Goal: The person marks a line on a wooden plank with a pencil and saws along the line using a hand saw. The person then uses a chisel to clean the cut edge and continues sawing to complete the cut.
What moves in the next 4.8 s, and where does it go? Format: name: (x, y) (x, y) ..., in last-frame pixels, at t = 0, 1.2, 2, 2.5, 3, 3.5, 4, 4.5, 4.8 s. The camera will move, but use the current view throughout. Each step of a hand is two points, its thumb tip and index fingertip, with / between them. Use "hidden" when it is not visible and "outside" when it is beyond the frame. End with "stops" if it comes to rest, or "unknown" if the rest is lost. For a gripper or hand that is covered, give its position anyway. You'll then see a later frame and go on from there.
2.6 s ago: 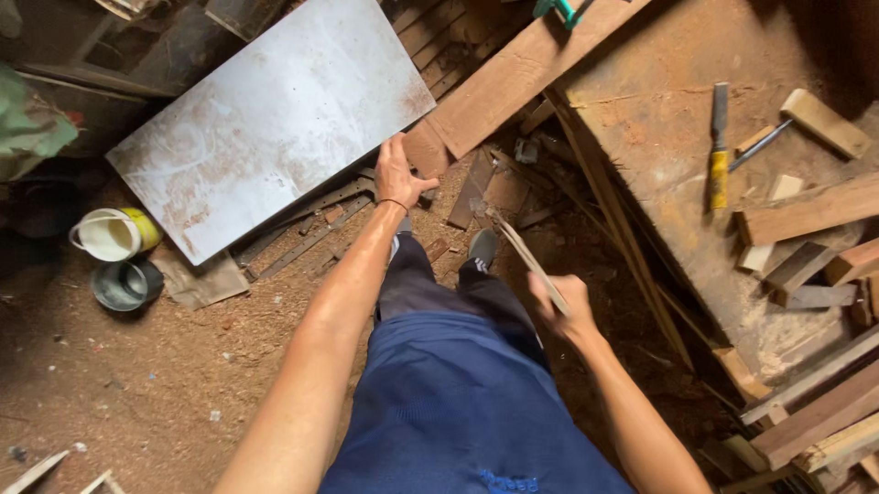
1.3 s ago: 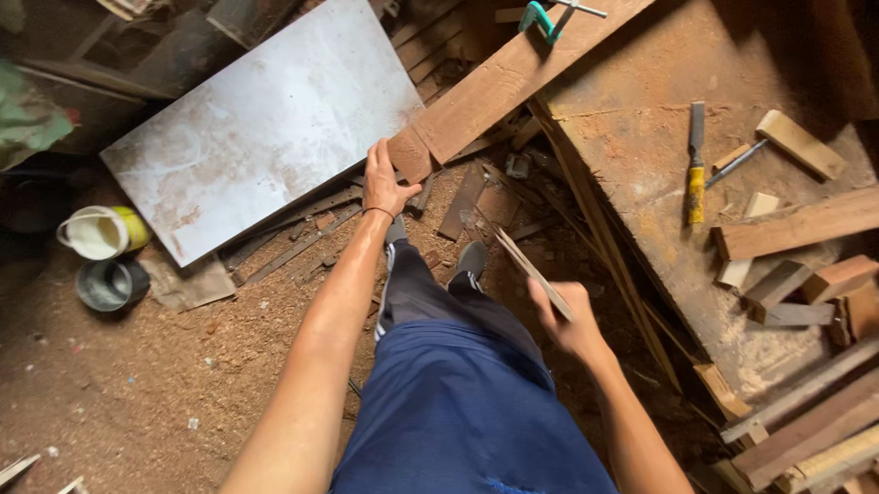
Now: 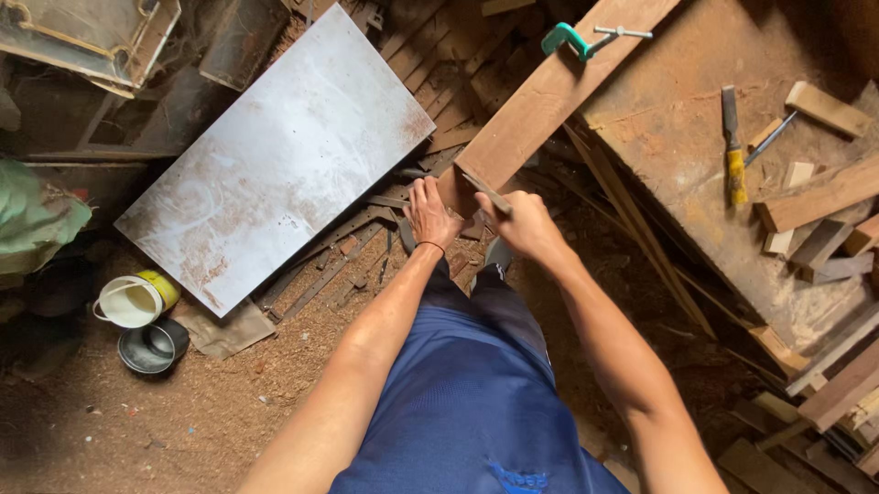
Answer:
hand saw with wooden handle: (477, 184) (563, 261) (492, 204) (551, 243) (528, 221) (474, 179) (473, 163) (492, 167) (503, 166)
left hand: (472, 221)/(436, 183) (454, 203)/(420, 164) (445, 199)/(417, 162) (450, 192)/(419, 156) (454, 191)/(421, 156) (454, 198)/(425, 161) (467, 178)/(478, 172) (515, 183)/(514, 168) (522, 180)/(519, 165)
right hand: (485, 205)/(502, 223) (590, 291)/(603, 316) (510, 229)/(529, 250) (584, 276)/(608, 295) (559, 247)/(557, 253) (490, 194)/(504, 215) (485, 188)/(492, 195) (530, 197)/(528, 187) (546, 207)/(530, 186)

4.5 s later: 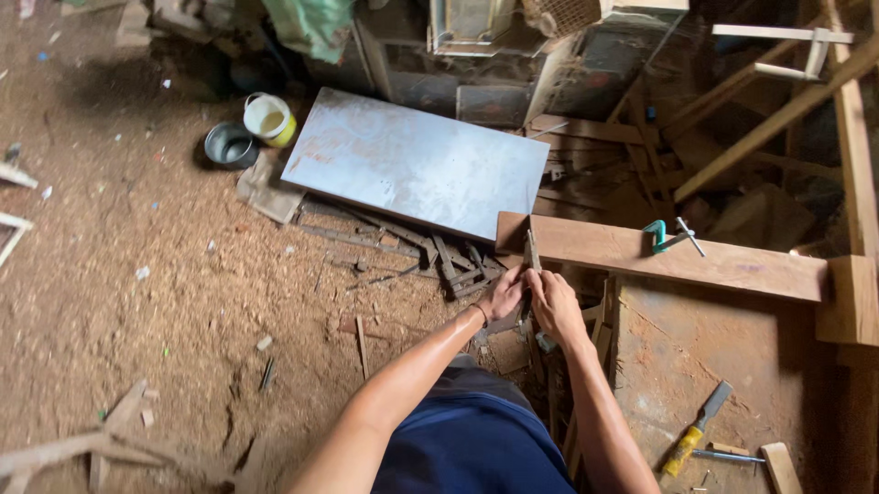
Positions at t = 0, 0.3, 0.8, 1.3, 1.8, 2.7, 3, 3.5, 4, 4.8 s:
hand saw with wooden handle: (532, 246) (537, 252) (525, 248) (532, 244) (557, 273) (571, 248) (567, 277) (571, 249) (572, 242) (572, 262)
left hand: (529, 273)/(536, 272) (530, 284)/(538, 278) (523, 287)/(522, 277) (543, 280)/(538, 295) (549, 316)/(552, 332) (567, 284)/(567, 296) (560, 330)/(561, 335) (566, 291)/(569, 305) (571, 266)/(575, 281) (567, 303)/(575, 309)
right hand: (532, 274)/(534, 279) (535, 287)/(539, 272) (538, 303)/(536, 282) (564, 275)/(584, 216) (588, 270)/(606, 222) (592, 271)/(614, 223) stops

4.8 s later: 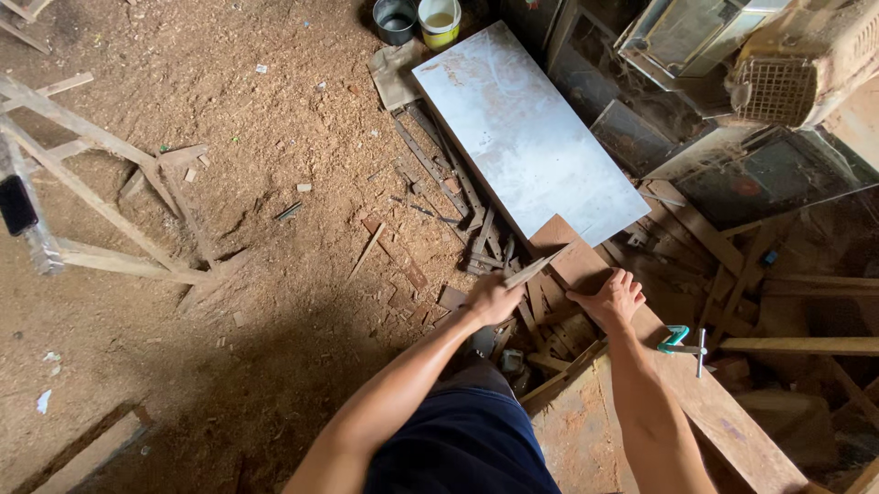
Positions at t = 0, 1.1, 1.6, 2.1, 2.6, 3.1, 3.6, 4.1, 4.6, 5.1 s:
hand saw with wooden handle: (547, 259) (566, 254) (566, 249) (565, 251) (562, 257) (555, 263) (563, 260) (571, 251) (566, 257) (559, 264)
left hand: (516, 287)/(519, 298) (550, 275)/(542, 287) (550, 266)/(543, 283) (542, 277)/(535, 289) (538, 275)/(534, 290) (529, 288)/(528, 299) (547, 279)/(542, 294) (560, 267)/(552, 282) (552, 276)/(546, 291) (538, 288)/(533, 303)

